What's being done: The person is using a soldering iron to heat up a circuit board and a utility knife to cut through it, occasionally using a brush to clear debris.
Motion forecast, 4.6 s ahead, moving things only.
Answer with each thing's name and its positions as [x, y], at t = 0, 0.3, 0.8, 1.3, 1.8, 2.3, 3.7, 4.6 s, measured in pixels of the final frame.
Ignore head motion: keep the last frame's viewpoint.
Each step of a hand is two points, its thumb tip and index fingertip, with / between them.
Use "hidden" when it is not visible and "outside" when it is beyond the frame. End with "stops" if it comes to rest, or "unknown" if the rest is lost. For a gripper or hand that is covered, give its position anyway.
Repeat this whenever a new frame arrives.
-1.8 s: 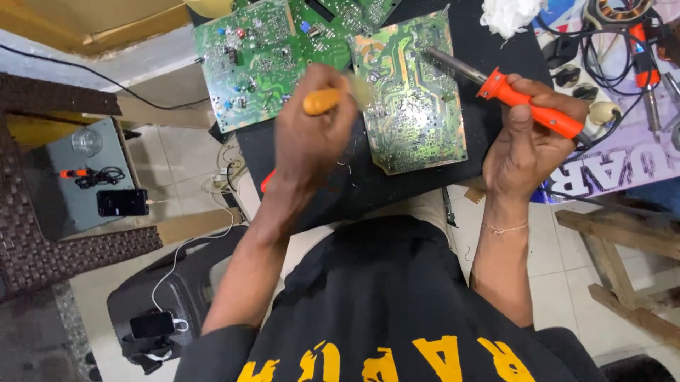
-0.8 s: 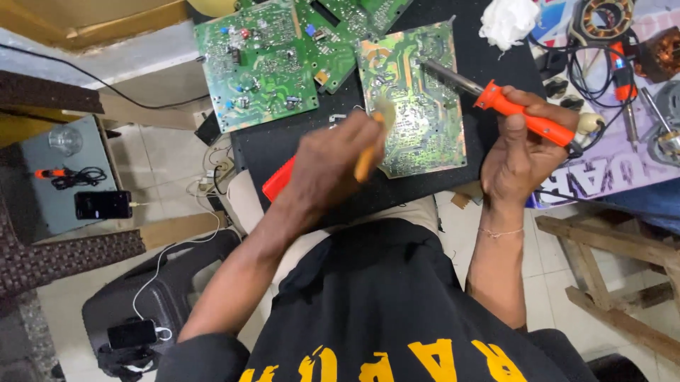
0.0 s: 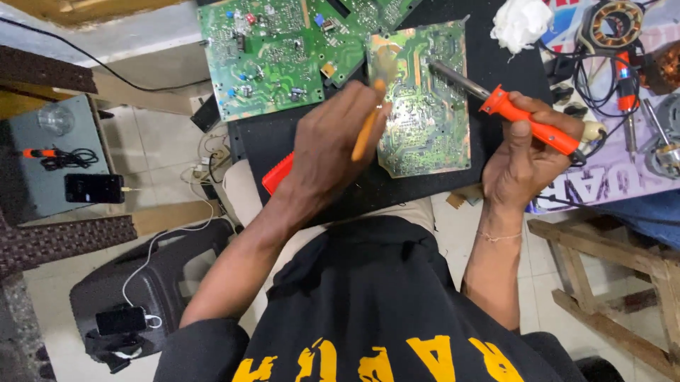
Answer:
orange-handled brush: [373, 115] [384, 104] [370, 78] [380, 87] [378, 103] [354, 120] [356, 156] [353, 153]
orange-handled soldering iron: [506, 106] [510, 106] [514, 105] [510, 102] [505, 104] [493, 109] [433, 103] [425, 80]
left hand: [384, 106]/[376, 115] [393, 100]/[388, 106] [376, 71]/[369, 83] [384, 81]/[391, 74] [379, 92]/[379, 89] [364, 110]/[360, 114] [378, 164]/[368, 154] [372, 164]/[365, 154]
right hand: [523, 122]/[540, 120] [525, 122]/[543, 122] [529, 120]/[547, 118] [525, 118]/[543, 115] [522, 117]/[539, 115] [509, 123]/[529, 119] [439, 115]/[457, 112] [430, 77]/[453, 70]

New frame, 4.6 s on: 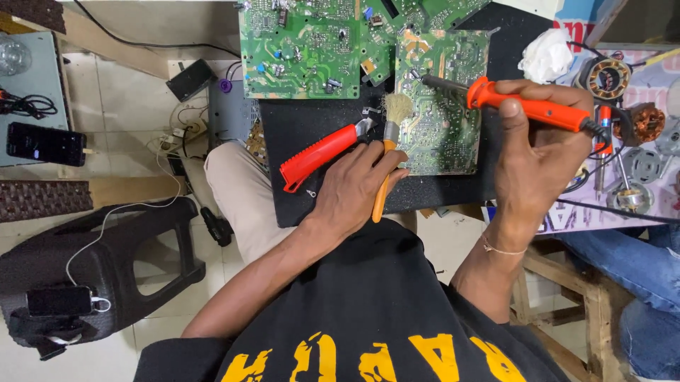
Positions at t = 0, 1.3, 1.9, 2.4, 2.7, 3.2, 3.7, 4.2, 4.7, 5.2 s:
orange-handled soldering iron: [501, 99] [498, 123] [499, 118] [490, 115] [491, 116] [489, 112] [492, 121] [496, 120] [495, 121] [510, 122]
right hand: [511, 97]/[529, 95] [507, 138]/[533, 139] [509, 131]/[534, 130] [495, 123]/[521, 126] [499, 121]/[520, 125] [495, 111]/[523, 109] [500, 127]/[525, 129] [506, 129]/[528, 127] [503, 130]/[528, 126] [528, 127]/[544, 127]

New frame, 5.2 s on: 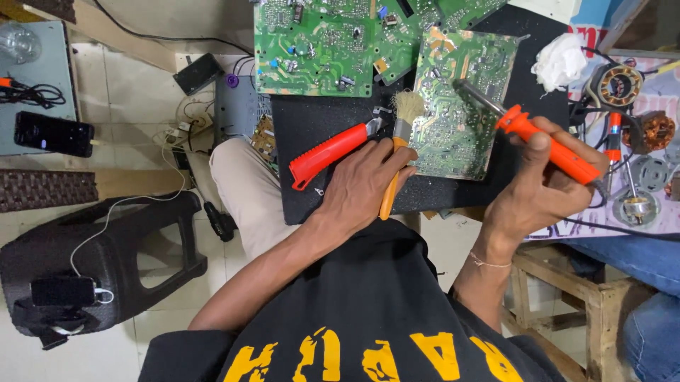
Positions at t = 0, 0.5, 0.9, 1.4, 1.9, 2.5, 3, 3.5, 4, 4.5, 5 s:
orange-handled soldering iron: [523, 127] [509, 124] [498, 130] [502, 127] [526, 131] [519, 129] [508, 129] [495, 129] [491, 129] [489, 129] [512, 126]
left hand: [412, 166]/[410, 156] [411, 167]/[410, 157] [412, 166]/[410, 156] [412, 166]/[411, 155] [413, 165]/[412, 155] [415, 165]/[412, 155] [422, 167]/[415, 152] [421, 166]/[414, 153] [419, 166]/[414, 152] [419, 166]/[413, 153] [424, 167]/[419, 141]
right hand: [542, 132]/[556, 132] [519, 131]/[545, 132] [501, 143]/[519, 144] [503, 134]/[529, 137] [540, 142]/[556, 146] [527, 139]/[549, 141] [516, 143]/[535, 140] [503, 140]/[522, 139] [495, 138]/[515, 138] [493, 141]/[511, 141] [526, 137]/[545, 137]

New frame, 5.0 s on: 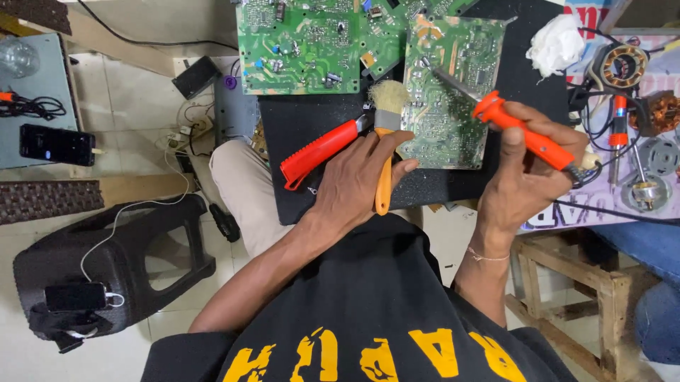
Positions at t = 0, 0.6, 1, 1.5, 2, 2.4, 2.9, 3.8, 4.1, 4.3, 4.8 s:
orange-handled brush: [386, 146] [401, 135] [430, 85] [417, 88] [405, 62] [396, 63] [360, 147] [382, 165] stops
orange-handled soldering iron: [500, 117] [529, 128] [537, 136] [528, 141] [518, 140] [517, 140] [472, 137] stops
green circuit board with copper patches: [449, 92] [449, 92] [450, 95] [446, 103] [432, 98] stops
left hand: [415, 163]/[409, 136] [429, 140]/[432, 93] [445, 81]/[450, 62] [437, 76]/[447, 60] [419, 55]/[423, 27] [412, 47]/[426, 21] [377, 133]/[385, 112] [402, 174]/[403, 157] stops
right hand: [515, 128]/[536, 126] [543, 141]/[560, 143] [545, 149]/[562, 149] [528, 152]/[544, 151] [517, 154]/[533, 152] [516, 153]/[532, 154] [472, 147]/[493, 147] stops

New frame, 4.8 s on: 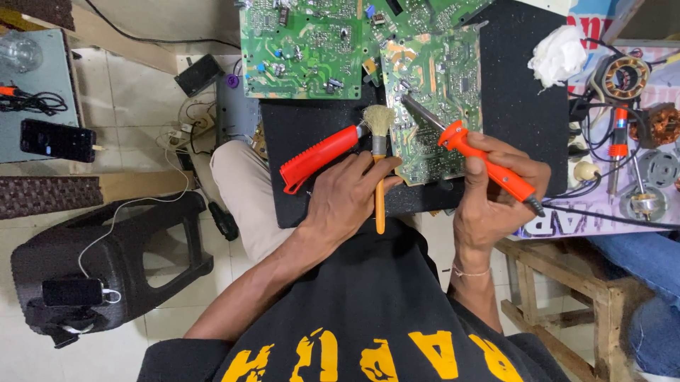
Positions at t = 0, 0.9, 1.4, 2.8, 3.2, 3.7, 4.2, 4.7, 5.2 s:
orange-handled soldering iron: [466, 145] [465, 145] [466, 147] [462, 148] [462, 148] [457, 159] [467, 161] [457, 155] [460, 157]
right hand: [470, 154]/[491, 159] [470, 153]/[491, 158] [473, 153]/[492, 158] [470, 162]/[492, 160] [468, 154]/[484, 159] [455, 167]/[473, 171] [468, 166]/[487, 170] [456, 160]/[476, 164] [461, 163]/[480, 167]

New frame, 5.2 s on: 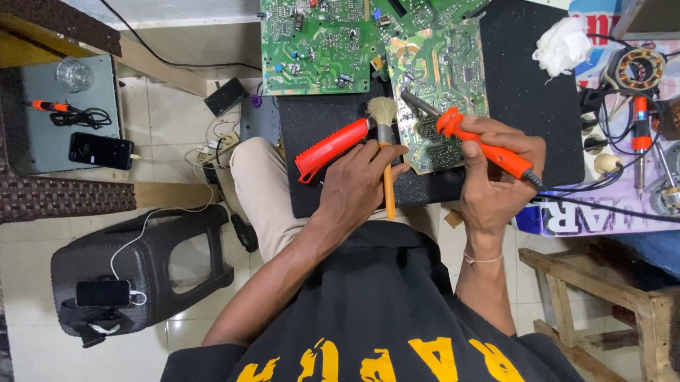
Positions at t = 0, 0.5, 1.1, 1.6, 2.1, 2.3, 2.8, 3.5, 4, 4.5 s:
orange-handled soldering iron: [463, 131] [465, 126] [459, 125] [453, 122] [459, 124] [455, 122] [464, 119] [471, 119] stops
right hand: [464, 135]/[483, 139] [466, 133]/[485, 139] [456, 132]/[479, 137] [453, 128]/[473, 135] [459, 132]/[480, 137] [454, 129]/[474, 137] [466, 124]/[486, 130] [481, 129]/[502, 127] [474, 125]/[493, 131] [476, 127]/[496, 131]

